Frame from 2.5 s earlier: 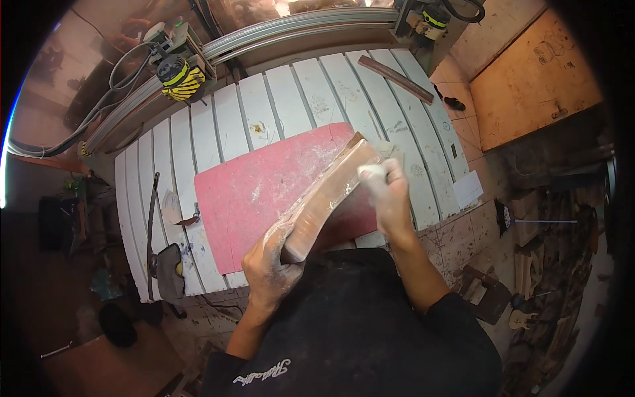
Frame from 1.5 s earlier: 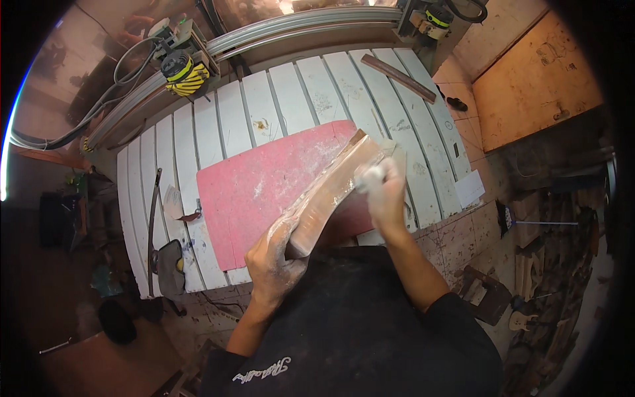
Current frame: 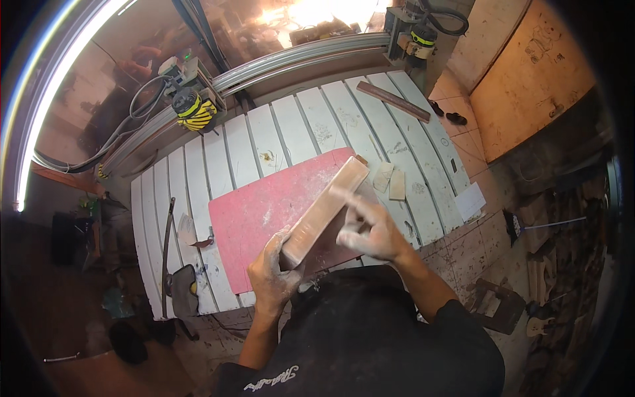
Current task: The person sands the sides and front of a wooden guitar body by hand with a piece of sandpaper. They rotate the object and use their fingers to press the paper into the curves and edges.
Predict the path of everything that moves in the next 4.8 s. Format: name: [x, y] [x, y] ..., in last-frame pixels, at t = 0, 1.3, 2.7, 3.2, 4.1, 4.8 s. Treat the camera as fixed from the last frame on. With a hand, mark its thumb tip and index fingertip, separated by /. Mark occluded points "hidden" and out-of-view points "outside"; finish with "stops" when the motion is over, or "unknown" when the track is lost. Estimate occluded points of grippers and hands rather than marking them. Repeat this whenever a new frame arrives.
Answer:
wooden guitar body: [323, 213] [289, 211] [268, 242] [270, 242] [302, 259] [296, 259]
folded white sandpaper: [350, 234] [347, 207] hidden hidden hidden hidden
left hand: [301, 254]/[285, 232] [240, 246]/[223, 219] [286, 259]/[235, 229] [299, 263]/[249, 226] [313, 333]/[292, 308] [292, 329]/[285, 299]
right hand: [342, 243]/[329, 197] [344, 208]/[335, 185] [291, 275]/[279, 215] [299, 271]/[291, 232] [341, 295]/[339, 224] [330, 299]/[330, 224]

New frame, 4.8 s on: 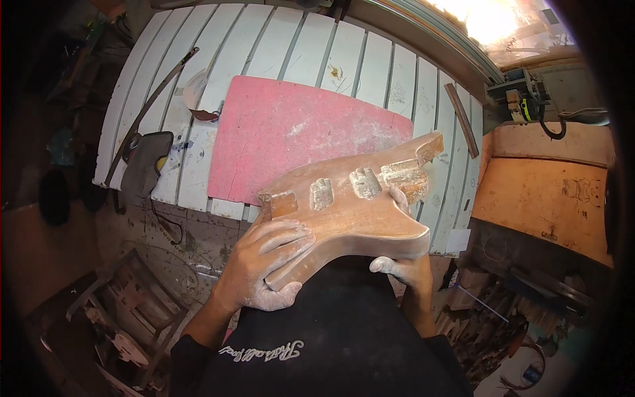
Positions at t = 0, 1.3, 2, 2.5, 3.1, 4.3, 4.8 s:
wooden guitar body: [344, 205] [369, 181] [378, 180] [380, 181] [378, 175] [387, 178] [387, 180]
folded white sandpaper: hidden hidden [423, 190] [392, 198] [380, 225] [435, 167] [438, 176]
left hand: [294, 283]/[309, 246] [369, 262]/[364, 221] [373, 254]/[372, 221] [378, 256]/[368, 223] [379, 251]/[363, 213] [369, 246]/[375, 210] [372, 254]/[377, 218]
right hand: [363, 271]/[390, 190] [414, 179]/[409, 161] [425, 208]/[433, 188] [408, 226]/[387, 198] [403, 246]/[381, 221] [432, 193]/[427, 172] [432, 191]/[422, 182]

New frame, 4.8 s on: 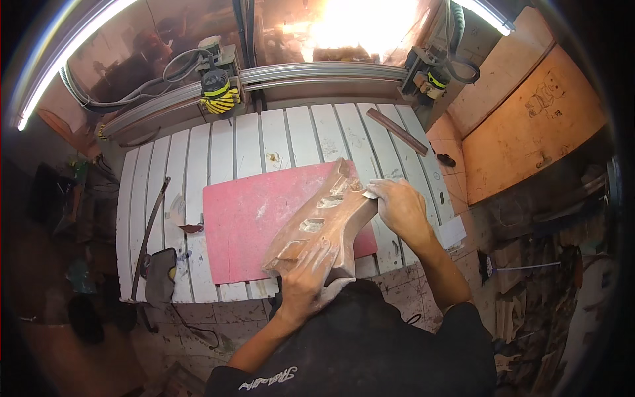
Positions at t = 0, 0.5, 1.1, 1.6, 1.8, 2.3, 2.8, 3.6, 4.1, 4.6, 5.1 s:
wooden guitar body: [325, 218] [326, 216] [323, 199] [321, 171] [310, 172] [279, 203] [296, 202] [318, 186] [316, 185] [310, 186] [320, 188]
folded white sandpaper: [370, 193] [382, 178] [354, 151] [307, 178] [268, 212] [370, 214] [340, 199] [273, 218] [264, 216] [257, 218] [255, 216]
left hand: [345, 280]/[331, 250] [341, 276]/[327, 248] [300, 254]/[274, 233] [290, 250]/[264, 218] [291, 227]/[263, 206] [257, 228]/[238, 201] [298, 207]/[286, 177] [248, 222]/[247, 205] [252, 222]/[254, 212] [244, 230]/[246, 222] [248, 224]/[257, 218]
right hand: [371, 207]/[360, 205] [383, 184]/[377, 180] [354, 166]/[340, 158] [304, 198]/[295, 176] [281, 231]/[266, 203] [367, 225]/[364, 212] [342, 210]/[338, 192] [300, 242]/[278, 214] [288, 251]/[266, 220] [282, 257]/[261, 222] [292, 258]/[261, 230]

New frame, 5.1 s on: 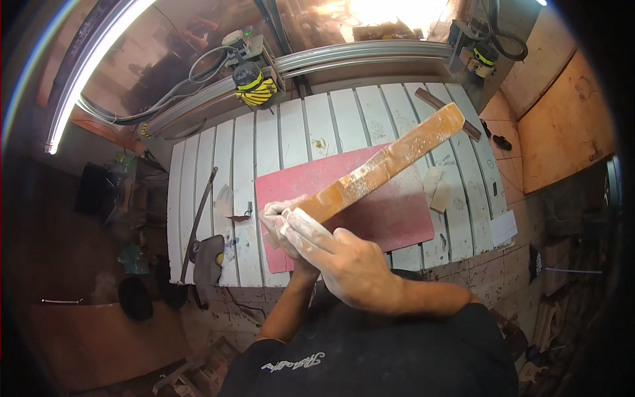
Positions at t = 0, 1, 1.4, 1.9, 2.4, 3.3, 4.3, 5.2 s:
wooden guitar body: [357, 184] [358, 176] [355, 172] [351, 174] [356, 175] [335, 170] [324, 170] [352, 178]
folded white sandpaper: [286, 215] [314, 201] [304, 213] [301, 213] [303, 212] [290, 206] hidden hidden
left hand: [280, 222]/[293, 214] [281, 228]/[290, 211] [283, 226]/[293, 213] [286, 229]/[292, 219] [286, 229]/[293, 220] [294, 213]/[282, 206] [275, 190]/[275, 185] [322, 162]/[315, 148]
right hand: [323, 257]/[291, 230] [332, 234]/[309, 208] [337, 237]/[306, 207] [327, 242]/[299, 217] [327, 242]/[303, 210] [328, 228]/[294, 203] [362, 209]/[338, 178] [359, 272]/[357, 237]

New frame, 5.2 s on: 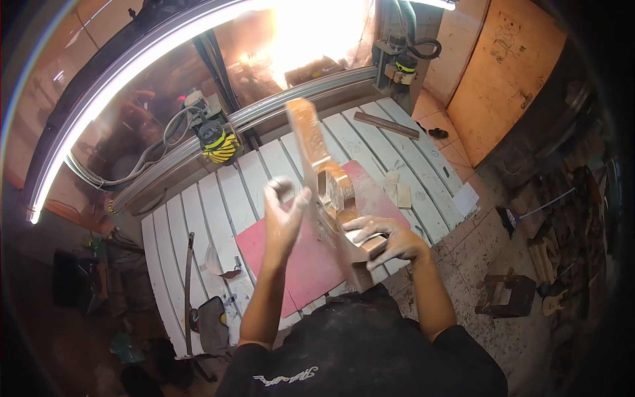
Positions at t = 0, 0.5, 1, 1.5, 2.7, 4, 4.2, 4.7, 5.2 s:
wooden guitar body: [335, 198] [331, 211] [310, 207] [309, 207] [305, 205] [310, 213] [308, 213] [313, 214] [318, 231]
folded white sandpaper: hidden hidden [354, 177] [324, 185] [315, 183] [338, 183] [345, 168] [351, 169] [369, 184]
left hand: [308, 193]/[296, 184] [285, 179]/[276, 164] [281, 208]/[254, 198] [287, 224]/[262, 214] [277, 213]/[255, 204] [298, 241]/[273, 237] [298, 240]/[272, 235] [305, 243]/[281, 237] [358, 269]/[341, 268]
right hand: [367, 273]/[356, 244] [399, 242]/[394, 209] [366, 204]/[355, 182] [343, 206]/[326, 183] [335, 204]/[321, 180] [352, 196]/[332, 184] [359, 189]/[340, 175] [360, 194]/[341, 183] [380, 203]/[360, 191]

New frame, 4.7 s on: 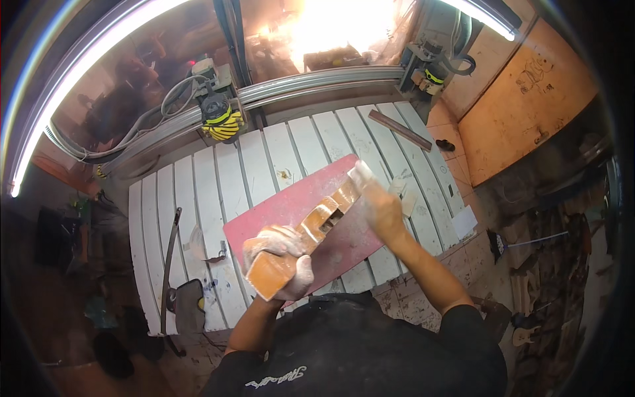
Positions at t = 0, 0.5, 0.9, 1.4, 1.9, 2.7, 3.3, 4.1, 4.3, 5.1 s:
wooden guitar body: [316, 226] [318, 245] [325, 251] [325, 252] [322, 250] [314, 242] [311, 238] stops
folded white sandpaper: [359, 174] [374, 194] [394, 203] [388, 209] [387, 208] [355, 212] [370, 187] [361, 185] [353, 192] [354, 180]
left hand: [302, 256]/[277, 250] [354, 292]/[338, 292] [382, 322]/[376, 311] [381, 325]/[378, 312] [379, 321]/[370, 308] [338, 287]/[317, 285] [320, 278]/[294, 274] [307, 264]/[279, 257] [299, 260]/[272, 253] [301, 263]/[274, 256]
right hand: [363, 202]/[345, 187] [382, 215]/[364, 199] [401, 230]/[384, 208] [393, 240]/[373, 222] [394, 229]/[378, 211] [375, 231]/[357, 210] [376, 216]/[358, 199] [372, 211]/[353, 189] [369, 209]/[351, 188] [364, 208]/[346, 188]

